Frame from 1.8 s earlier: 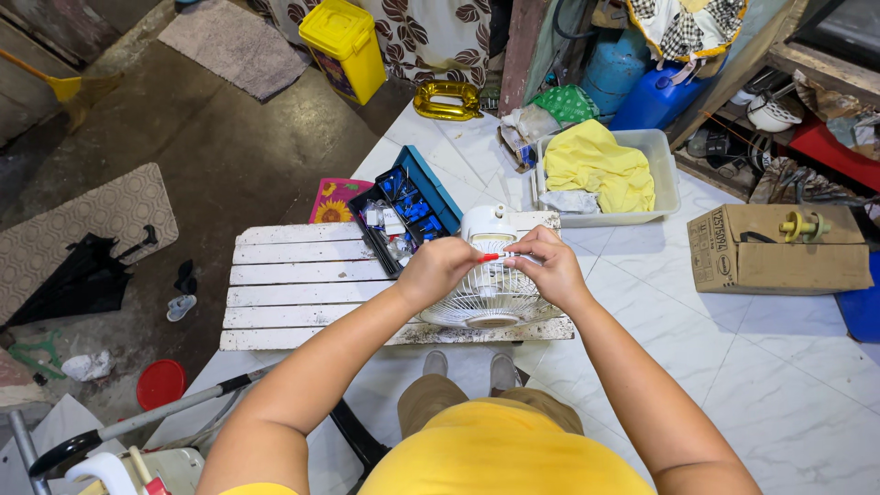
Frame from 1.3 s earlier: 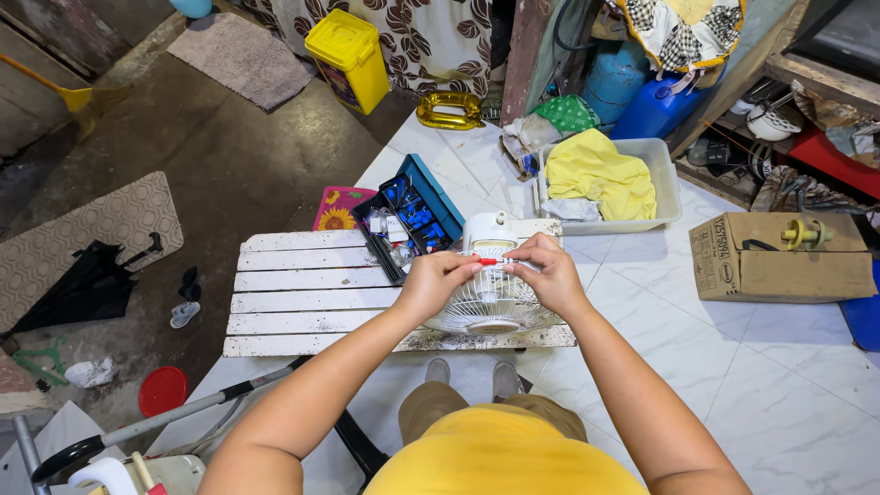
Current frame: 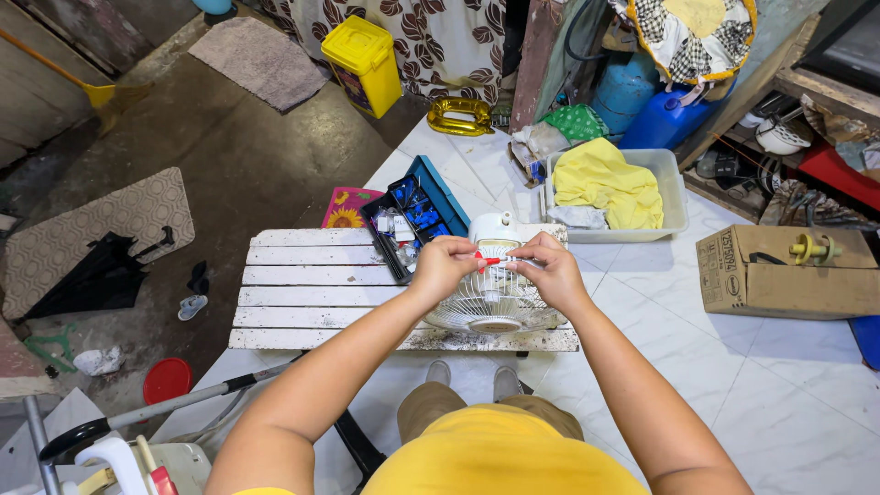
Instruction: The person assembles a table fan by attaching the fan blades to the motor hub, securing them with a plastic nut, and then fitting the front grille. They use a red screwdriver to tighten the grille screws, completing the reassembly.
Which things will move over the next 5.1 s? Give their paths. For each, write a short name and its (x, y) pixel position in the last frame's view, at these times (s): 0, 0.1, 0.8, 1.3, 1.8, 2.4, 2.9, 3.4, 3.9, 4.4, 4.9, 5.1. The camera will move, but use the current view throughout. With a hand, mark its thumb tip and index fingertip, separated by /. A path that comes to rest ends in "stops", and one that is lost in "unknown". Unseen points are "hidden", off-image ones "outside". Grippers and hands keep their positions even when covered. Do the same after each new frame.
small red screwdriver: (488, 260) (488, 262) (488, 266) (491, 267) (485, 261) (495, 268) (415, 255) (358, 294) (374, 318) (362, 318) stops
left hand: (483, 264)/(475, 250) (483, 265)/(477, 255) (483, 272)/(477, 266) (486, 273)/(482, 266) (479, 261)/(473, 251) (479, 277)/(483, 272) (409, 264)/(404, 258) (357, 293)/(356, 296) (376, 317)/(381, 320) (390, 296)/(389, 286) (403, 304)/(405, 286) (400, 312)/(402, 295)
right hand: (509, 269)/(509, 256) (509, 269)/(510, 256) (509, 275)/(509, 262) (508, 272)/(508, 259) (508, 273)/(508, 260) (507, 274)/(507, 261) (510, 267)/(511, 250) (471, 299)/(465, 287) (468, 312)/(459, 301) (553, 286)/(566, 266) (593, 289)/(588, 270) (595, 298)/(602, 277)

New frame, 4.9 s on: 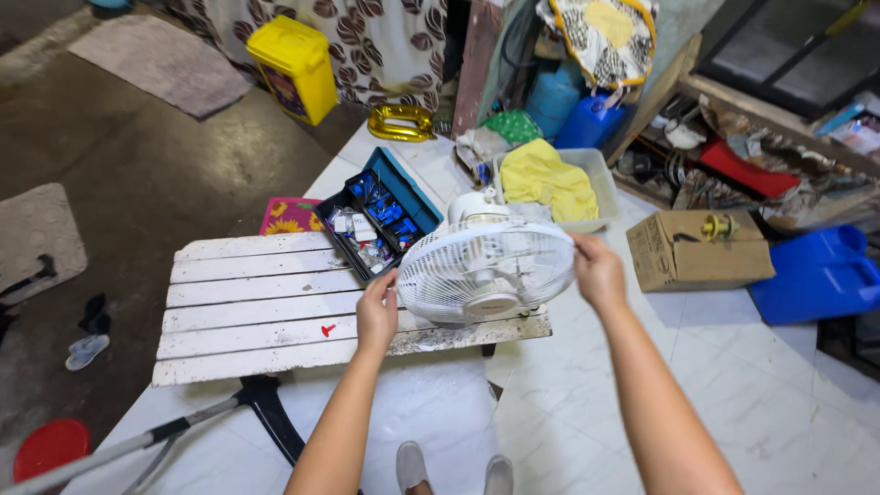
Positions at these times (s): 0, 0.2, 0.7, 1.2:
white table fan: (485, 267) (487, 267) (512, 293) (535, 320)
left hand: (394, 288)/(395, 270) (398, 293)/(397, 276) (456, 332)/(435, 297) (461, 339)/(443, 294)
right hand: (577, 252)/(570, 235) (579, 260)/(583, 241) (642, 280)/(602, 254) (696, 287)/(633, 249)

